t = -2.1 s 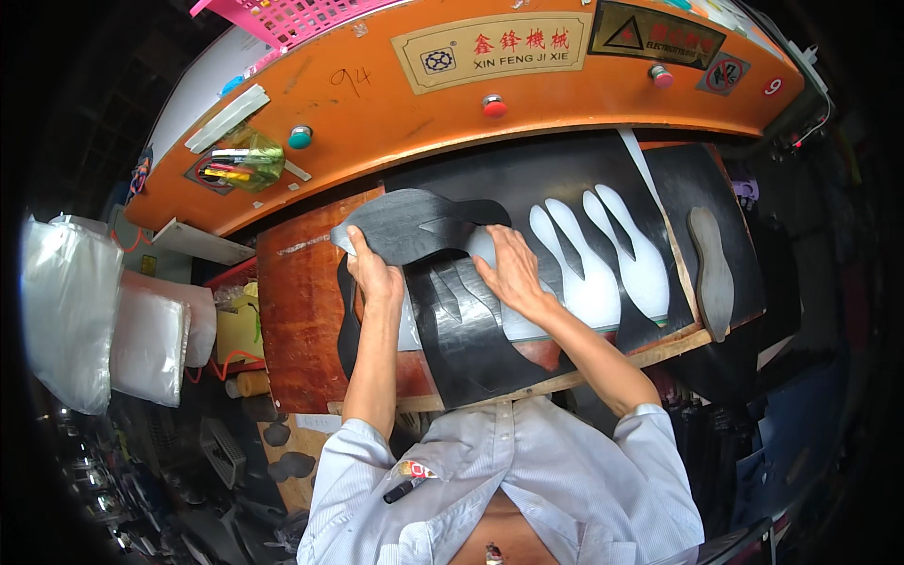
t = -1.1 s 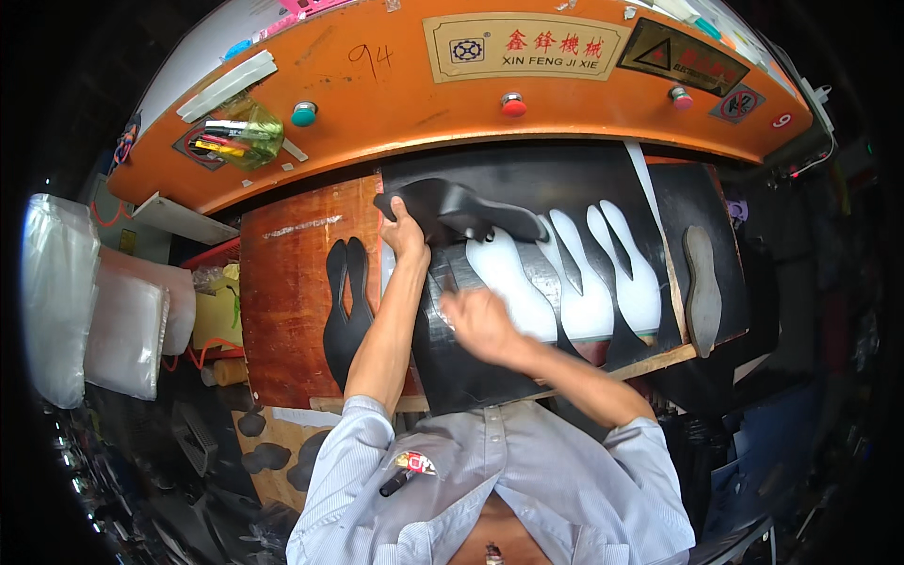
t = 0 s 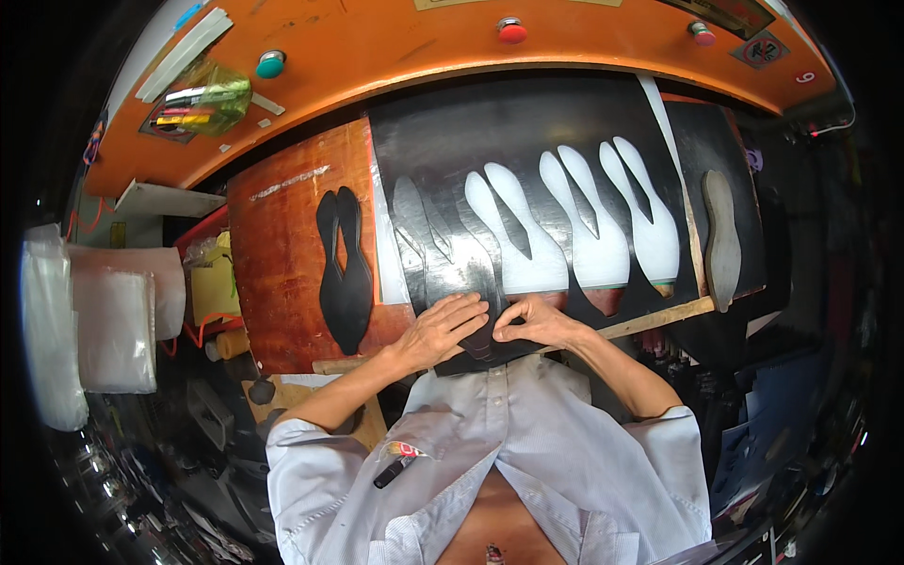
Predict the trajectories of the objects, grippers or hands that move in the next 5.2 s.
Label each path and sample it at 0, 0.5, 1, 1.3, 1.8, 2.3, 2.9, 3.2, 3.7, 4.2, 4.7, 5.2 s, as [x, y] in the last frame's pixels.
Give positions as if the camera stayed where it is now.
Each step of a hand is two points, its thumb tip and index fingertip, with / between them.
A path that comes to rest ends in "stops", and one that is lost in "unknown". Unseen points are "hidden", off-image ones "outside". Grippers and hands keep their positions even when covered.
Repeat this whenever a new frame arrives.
stack of black cut shoe uppers: [459, 268] [457, 269] [459, 270] [452, 264] [420, 237] [208, 236] [347, 275] [350, 269] [338, 265] stops
black leather sheet with cutouts: [525, 191] [525, 191] [525, 191] [525, 191] [525, 191] [525, 191] [525, 191] [525, 191] [525, 191] [552, 170] [550, 201] [539, 184]
left hand: [464, 346]/[483, 319] [473, 356]/[486, 309] [483, 353]/[491, 302] [474, 344]/[480, 291] [422, 262]/[426, 241] [154, 269]/[163, 303] [360, 348]/[359, 319] [374, 265]/[327, 241] [355, 257]/[321, 236] [402, 192]/[382, 166] [412, 240]/[391, 214] [396, 241]/[387, 216]
right hand: [498, 338]/[494, 335] [508, 324]/[506, 325] [504, 317]/[507, 330] [491, 324]/[490, 327] [492, 232]/[493, 211] [448, 166]/[454, 138] [452, 167]/[457, 138] [453, 165]/[458, 138] [434, 174]/[443, 144] [671, 251]/[687, 253] [687, 316]/[707, 308] [708, 267]/[724, 237]

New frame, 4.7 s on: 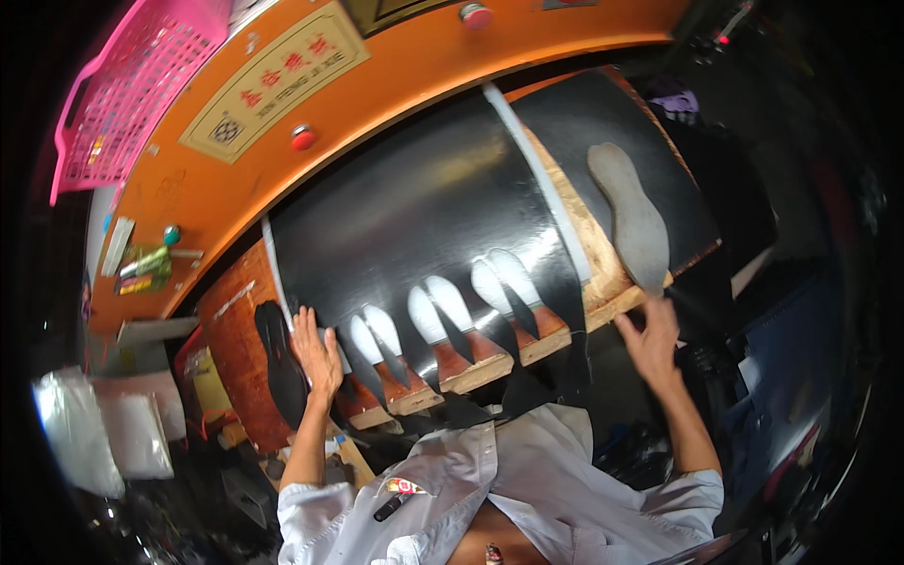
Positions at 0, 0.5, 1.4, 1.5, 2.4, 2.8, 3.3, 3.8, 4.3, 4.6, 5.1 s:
black leather sheet with cutouts: [431, 254] [411, 245] [411, 245] [411, 245] [367, 186] [368, 182] [378, 205] [378, 244] [378, 244] [378, 244] [363, 188]
grey metal sole-shaped cutting die: [630, 218] [623, 204] [310, 252] [310, 250] hidden hidden [307, 214] [315, 254] [355, 238] [353, 222] [334, 177]
reddish wooden sliding press table: [424, 268] [424, 268] [424, 268] [424, 268] [378, 210] [376, 204] [377, 226] [363, 271] [363, 271] [363, 271] [362, 209]
left hand: [327, 326]/[308, 309] [315, 330]/[304, 312] [336, 339]/[318, 323] [331, 338]/[316, 323] [288, 272]/[295, 282] [285, 267]/[294, 276] [304, 308]/[307, 306] [300, 305]/[299, 280] [331, 322]/[312, 304] [360, 374]/[349, 363] [334, 286]/[332, 279]
right hand: [619, 317]/[639, 300] [630, 255]/[641, 213] [321, 306]/[319, 263] [319, 300]/[320, 258] [525, 77]/[534, 83] [529, 136]/[539, 157] [552, 181]/[564, 194] [323, 307]/[325, 256] [382, 305]/[375, 253] [370, 277]/[365, 228] [468, 33]/[480, 42]

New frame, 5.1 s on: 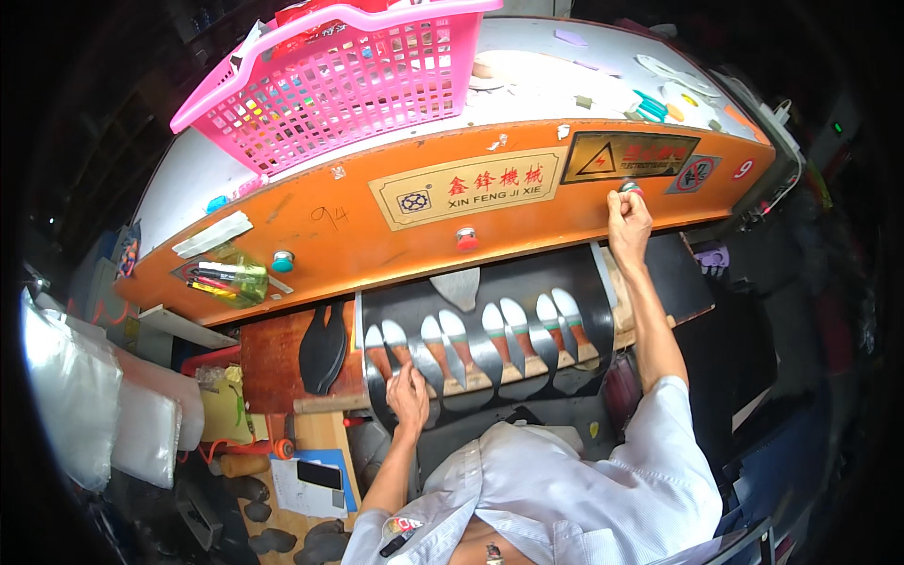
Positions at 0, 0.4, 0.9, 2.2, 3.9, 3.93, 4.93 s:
black leather sheet with cutouts: [483, 297] [473, 285] [469, 286] [491, 350] [456, 264] [457, 266] [488, 336]
grey metal sole-shaped cutting die: [456, 285] [456, 285] [456, 285] [513, 318] hidden hidden [554, 302]
reddish wooden sliding press table: [473, 314] [470, 299] [463, 305] [471, 364] [456, 284] [456, 286] [479, 344]
left hand: [414, 371]/[411, 363] [403, 332]/[403, 341] [409, 331]/[405, 338] [456, 392]/[442, 371] [436, 296]/[431, 307] [436, 298]/[431, 308] [515, 370]/[488, 340]
right hand: [611, 198]/[615, 207] [610, 283]/[615, 292] [600, 287]/[602, 296] [517, 381]/[526, 339] [585, 264]/[588, 280] [584, 265]/[589, 282] [568, 368]/[573, 321]

